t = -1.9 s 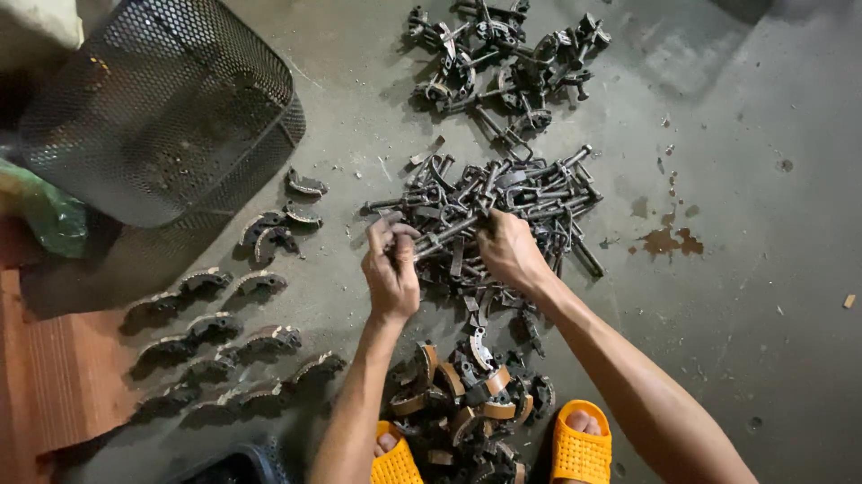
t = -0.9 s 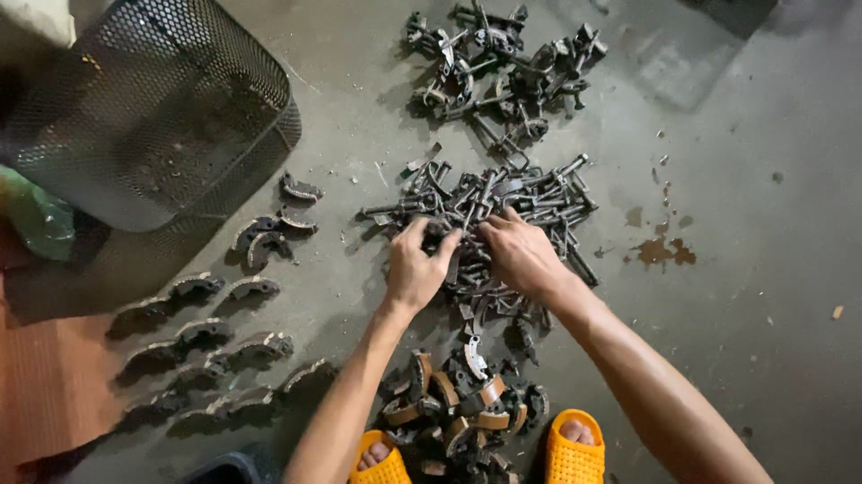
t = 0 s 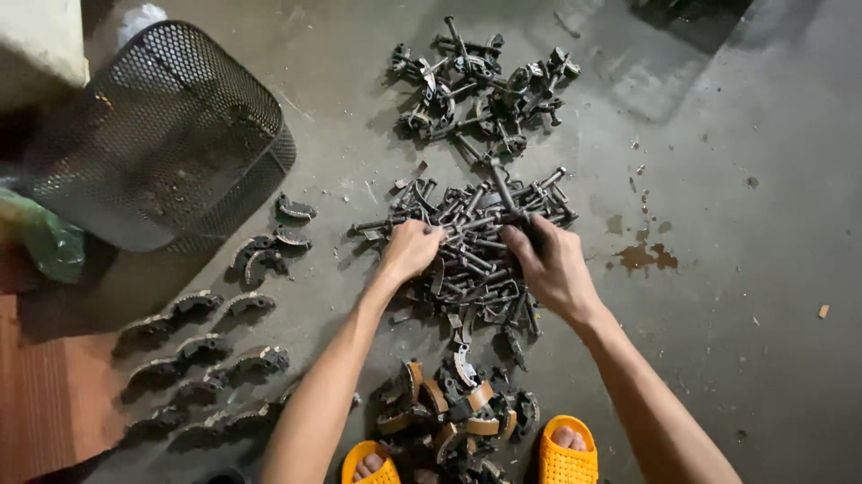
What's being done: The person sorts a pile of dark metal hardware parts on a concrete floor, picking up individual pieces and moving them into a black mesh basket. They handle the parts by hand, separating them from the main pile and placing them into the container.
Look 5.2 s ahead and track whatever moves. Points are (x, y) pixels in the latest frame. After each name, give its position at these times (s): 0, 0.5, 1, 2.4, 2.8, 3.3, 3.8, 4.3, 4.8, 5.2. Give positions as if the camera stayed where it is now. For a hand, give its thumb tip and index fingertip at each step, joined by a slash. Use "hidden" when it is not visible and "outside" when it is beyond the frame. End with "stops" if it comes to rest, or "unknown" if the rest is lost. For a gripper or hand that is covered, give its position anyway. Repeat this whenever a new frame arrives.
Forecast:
metal clamp with long bolt: (509, 199) (459, 211) (574, 201) hidden hidden hidden hidden hidden hidden hidden
curved brake shoe with tan lining: (428, 230) (433, 213) (429, 291) hidden hidden hidden hidden hidden hidden hidden
metal clamp with long bolt: hidden hidden hidden (465, 163) (434, 228) (460, 253) (450, 252) (462, 253) (479, 216) (527, 235)
curved brake shoe with tan lining: hidden hidden hidden (436, 181) (391, 243) (425, 277) (398, 252) (430, 257) (429, 230) (424, 231)
left hand: (441, 238)/(435, 250) (427, 218)/(441, 236) (425, 308)/(425, 300) (456, 191)/(444, 187) (393, 236)/(411, 248) (442, 279)/(440, 271) (414, 243)/(416, 248) (447, 253)/(436, 258) (453, 244)/(442, 237) (438, 234)/(432, 258)
right hand: (500, 233)/(516, 246) (479, 249)/(485, 252) (551, 211)/(556, 200) (527, 250)/(531, 249) (535, 250)/(539, 233) (491, 255)/(487, 257) (480, 263)/(484, 255) (480, 270)/(474, 266) (502, 191)/(500, 206) (508, 253)/(510, 242)

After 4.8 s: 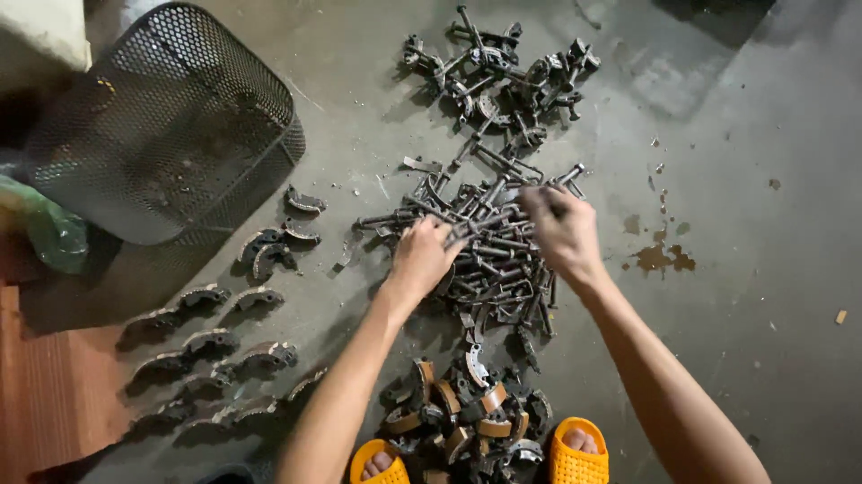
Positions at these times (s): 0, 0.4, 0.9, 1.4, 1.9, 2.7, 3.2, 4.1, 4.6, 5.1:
metal clamp with long bolt: (496, 219) (546, 242) (479, 216) (484, 223) (492, 211) (631, 195) hidden hidden hidden hidden
curved brake shoe with tan lining: (438, 229) (432, 229) (451, 225) (442, 235) (449, 237) (442, 250) (434, 358) (444, 356) stops
metal clamp with long bolt: hidden hidden hidden hidden hidden hidden hidden (508, 160) (423, 227) (461, 250)
curved brake shoe with tan lining: hidden hidden hidden hidden hidden hidden hidden (510, 124) (387, 241) (418, 272)
left hand: (463, 245)/(450, 236) (447, 234)/(438, 257) (445, 214)/(451, 243) (443, 237)/(444, 252) (443, 242)/(449, 260) (449, 264)/(449, 277) (425, 375)/(433, 348) (525, 131)/(514, 121) (393, 227)/(402, 245) (435, 270)/(435, 264)
right hand: (522, 194)/(519, 210) (526, 261)/(527, 248) (497, 256)/(509, 249) (486, 252)/(493, 247) (495, 250)/(510, 250) (607, 186)/(612, 184) (521, 269)/(551, 232) (534, 266)/(555, 236) (541, 249)/(554, 244) (494, 251)/(495, 255)

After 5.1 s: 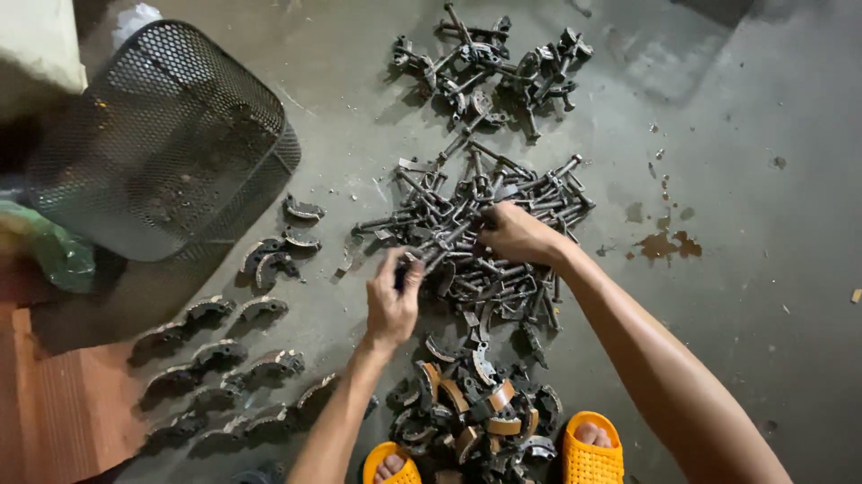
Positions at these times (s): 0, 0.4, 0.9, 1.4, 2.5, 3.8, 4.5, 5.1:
metal clamp with long bolt: (446, 243) (444, 244) (449, 252) (454, 257) (507, 194) (535, 213) hidden hidden
curved brake shoe with tan lining: (403, 268) (398, 260) (394, 254) (414, 257) (418, 239) (434, 350) hidden hidden
left hand: (420, 265)/(420, 259) (416, 251)/(396, 230) (415, 248)/(381, 244) (438, 255)/(428, 255) (440, 244)/(435, 240) (433, 350)/(429, 350) (425, 192)/(428, 180) (466, 162)/(448, 159)
right hand: (480, 243)/(482, 247) (481, 249)/(479, 247) (505, 244)/(500, 220) (478, 287)/(470, 258) (516, 213)/(527, 193) (516, 269)/(546, 222) (515, 270)/(541, 228) (521, 237)/(529, 221)

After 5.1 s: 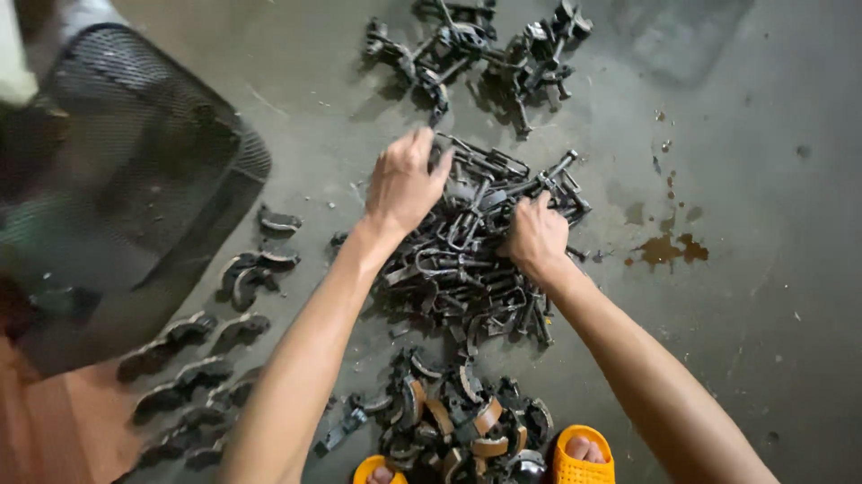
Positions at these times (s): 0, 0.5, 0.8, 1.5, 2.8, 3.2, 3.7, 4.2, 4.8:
metal clamp with long bolt: (442, 161) (440, 230) (435, 260) (408, 232) (461, 242) (576, 242) (516, 253) (488, 232) (499, 268)
curved brake shoe with tan lining: (428, 151) (392, 237) (403, 276) (366, 265) (422, 252) (436, 217) (435, 219) (435, 222) (445, 221)
left hand: (452, 157)/(432, 153) (415, 228)/(419, 226) (369, 254)/(406, 251) (380, 262)/(383, 243) (449, 249)/(432, 254) (440, 229)/(442, 224) (446, 230)/(421, 224) (451, 233)/(425, 229) (436, 231)/(426, 226)
right hand: (517, 232)/(525, 212) (433, 245)/(443, 237) (421, 261)/(436, 256) (463, 229)/(459, 225) (490, 264)/(478, 245) (551, 238)/(558, 265) (509, 277)/(526, 281) (497, 266)/(517, 273) (504, 280)/(500, 276)

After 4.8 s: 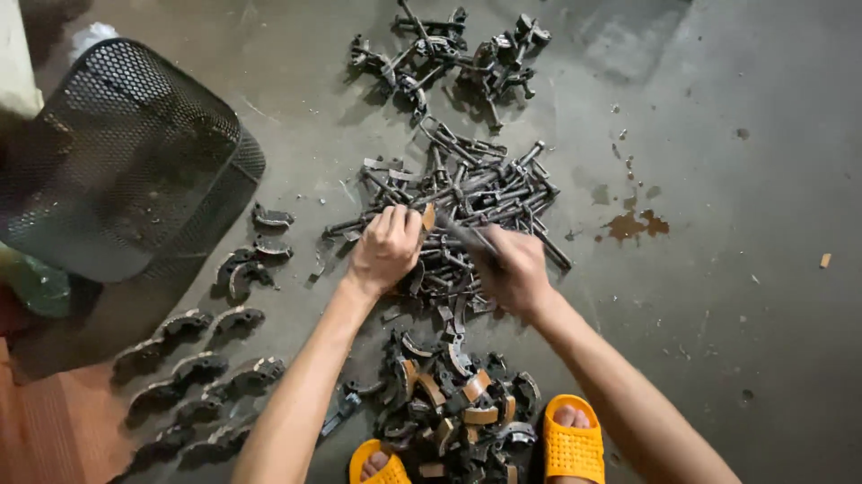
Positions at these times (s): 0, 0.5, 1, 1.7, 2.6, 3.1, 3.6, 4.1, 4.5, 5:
metal clamp with long bolt: (467, 235) (513, 197) (488, 195) hidden hidden hidden hidden hidden hidden hidden
curved brake shoe with tan lining: (426, 216) (403, 196) (376, 339) hidden hidden hidden hidden hidden hidden hidden
metal clamp with long bolt: hidden hidden hidden (433, 97) (416, 202) (425, 235) (413, 226) (418, 235) (428, 238) (438, 252)
curved brake shoe with tan lining: hidden hidden hidden hidden (380, 226) (382, 264) (358, 230) (366, 236) (384, 238) (394, 246)
left hand: (418, 226)/(408, 222) (410, 207)/(396, 213) (378, 367)/(363, 352) (419, 119)/(422, 100) (352, 212)/(374, 208) (401, 256)/(401, 255) (370, 218)/(381, 232) (386, 228)/(385, 254) (401, 234)/(395, 257) (422, 259)/(414, 245)
right hand: (473, 246)/(468, 242) (524, 202)/(520, 200) (478, 231)/(519, 175) (493, 274)/(514, 217) (502, 225)/(507, 182) (455, 238)/(453, 231) (443, 238)/(447, 235) (485, 228)/(476, 216) (448, 258)/(439, 227) (471, 280)/(450, 261)

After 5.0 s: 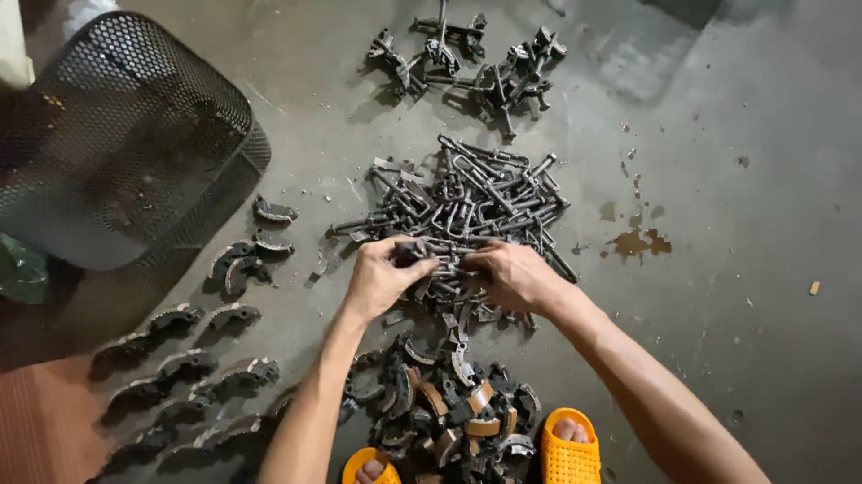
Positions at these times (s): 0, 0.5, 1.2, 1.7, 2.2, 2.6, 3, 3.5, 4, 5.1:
metal clamp with long bolt: (451, 258) (558, 195) (540, 199) hidden hidden hidden hidden hidden hidden hidden
curved brake shoe with tan lining: (408, 251) (399, 214) (391, 212) (371, 377) hidden hidden hidden hidden hidden hidden
metal clamp holding a brake shoe: (403, 74) (403, 74) (403, 74) (403, 74) (403, 74) (413, 85) (384, 122) (382, 249) (410, 263) (373, 248)
left hand: (437, 266)/(429, 250) (417, 229)/(411, 222) (393, 221)/(384, 221) (382, 403)/(352, 408) (411, 145)/(394, 142) (421, 124)/(407, 117) (387, 154)/(366, 157) (376, 241)/(386, 251) (421, 275)/(402, 247) (368, 236)/(375, 252)
right hand: (482, 288)/(461, 268) (543, 188)/(549, 230) (510, 204)/(522, 204) (485, 235)/(517, 188) (511, 257)/(521, 257) (505, 247)/(522, 224) (504, 230)/(523, 217) (492, 213)/(494, 210) (468, 241)/(470, 242) (470, 240)/(439, 210)

